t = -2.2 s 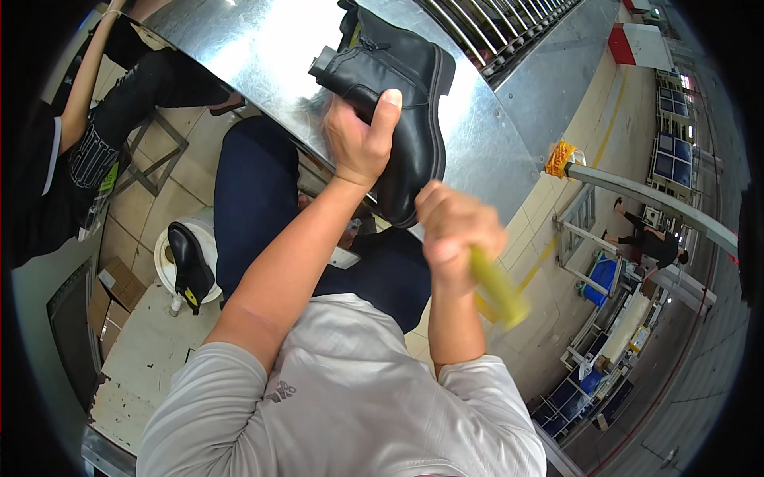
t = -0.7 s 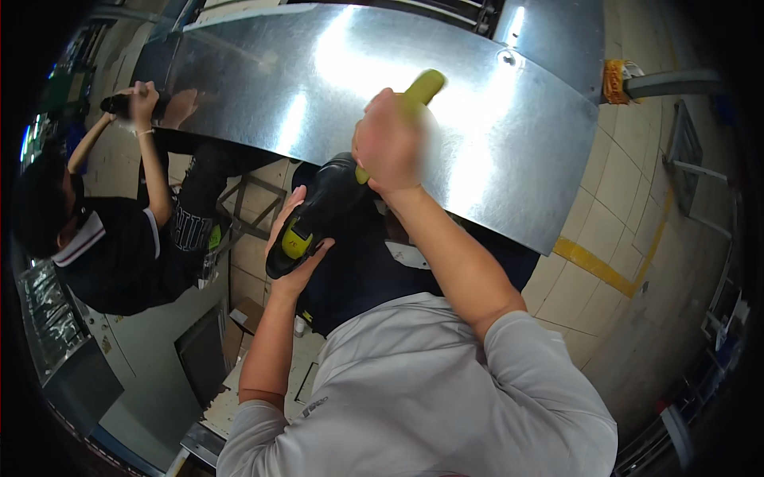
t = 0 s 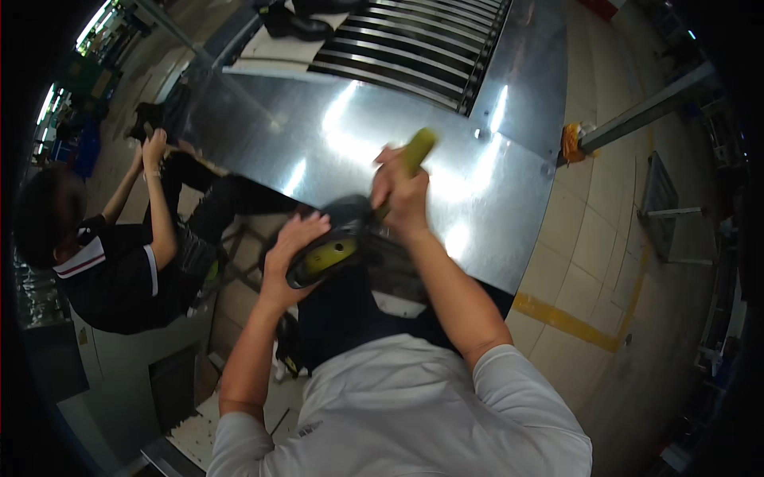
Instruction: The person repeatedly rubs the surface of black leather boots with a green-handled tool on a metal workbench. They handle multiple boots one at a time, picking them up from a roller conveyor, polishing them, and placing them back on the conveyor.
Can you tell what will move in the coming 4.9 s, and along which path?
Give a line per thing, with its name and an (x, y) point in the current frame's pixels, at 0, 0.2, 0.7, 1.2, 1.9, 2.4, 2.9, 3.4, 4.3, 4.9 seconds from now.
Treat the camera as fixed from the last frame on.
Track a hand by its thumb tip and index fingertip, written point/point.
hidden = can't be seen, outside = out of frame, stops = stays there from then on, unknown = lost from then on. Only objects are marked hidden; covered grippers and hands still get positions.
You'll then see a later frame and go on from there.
black leather ankle boot: (331, 240) (358, 212) (353, 209) (356, 215) (361, 211) (356, 208) (360, 212) (328, 263) (330, 267) (333, 255)
green-handled rubbing tool: (403, 169) (489, 168) (474, 176) (434, 140) (302, 107) (255, 126) (407, 81) (465, 212) (369, 157) (412, 181)
left hand: (331, 265)/(326, 226) (357, 246)/(364, 216) (359, 237)/(359, 204) (362, 250)/(363, 226) (377, 262)/(386, 241) (376, 249)/(386, 231) (362, 246)/(374, 221) (333, 292)/(308, 258) (337, 283)/(325, 247) (351, 275)/(330, 242)
right hand: (392, 148)/(383, 161) (486, 139)/(468, 158) (478, 150)/(457, 168) (408, 122)/(413, 144) (276, 114)/(295, 122) (235, 140)/(251, 140) (369, 65)/(371, 61) (461, 180)/(445, 189) (351, 143)/(352, 160) (390, 158)/(390, 168)

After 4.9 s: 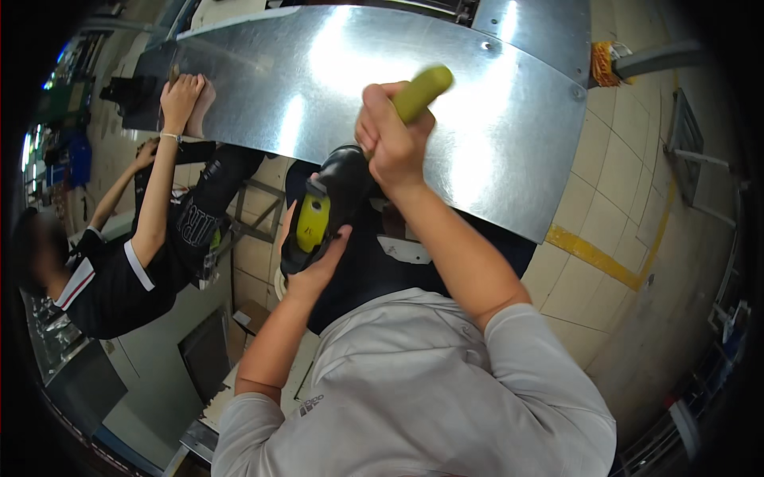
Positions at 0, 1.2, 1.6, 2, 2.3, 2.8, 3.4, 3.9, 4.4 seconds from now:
black leather ankle boot: (327, 205) (361, 112) (363, 111) (377, 100) (357, 117) (357, 124) (374, 140) (378, 149) (292, 219)
green-handled rubbing tool: (405, 110) (517, 147) (508, 97) (566, 147) (535, 112) (523, 70) (531, 85) (514, 123) (511, 47)
left hand: (348, 227)/(318, 194) (463, 197)/(445, 137) (470, 176)/(445, 124) (326, 75)/(273, 44) (324, 142)/(307, 116) (323, 160)/(310, 132) (357, 184)/(338, 157) (385, 194)/(368, 173) (267, 253)/(262, 231)
right hand: (371, 85)/(374, 97) (511, 109)/(499, 113) (494, 64)/(483, 72) (579, 111)/(552, 108) (539, 75)/(519, 92) (517, 33)/(502, 56) (521, 47)/(500, 72) (531, 91)/(508, 108) (526, 21)/(496, 20)

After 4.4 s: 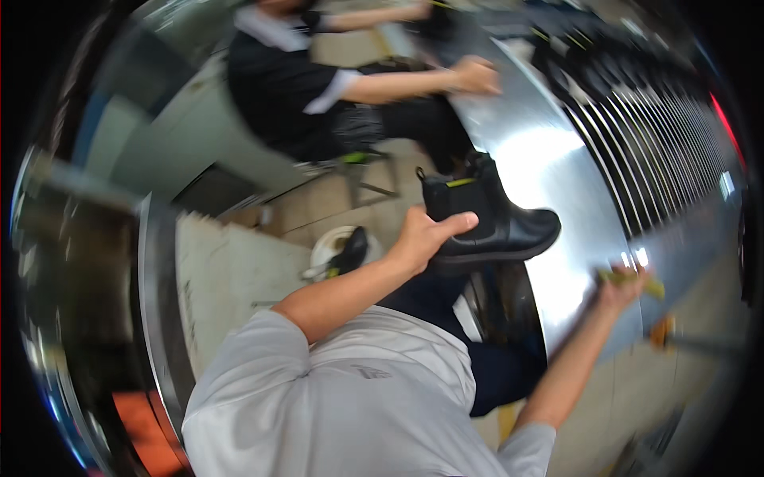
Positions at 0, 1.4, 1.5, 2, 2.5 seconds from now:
left hand: (478, 218)/(475, 205) (108, 192)/(80, 215) (202, 117)/(159, 112) (567, 78)/(547, 61) (609, 80)/(570, 72)
right hand: (649, 277)/(637, 262) (629, 272)/(627, 269) (623, 266)/(620, 267) (620, 270)/(620, 271) (622, 271)/(626, 272)

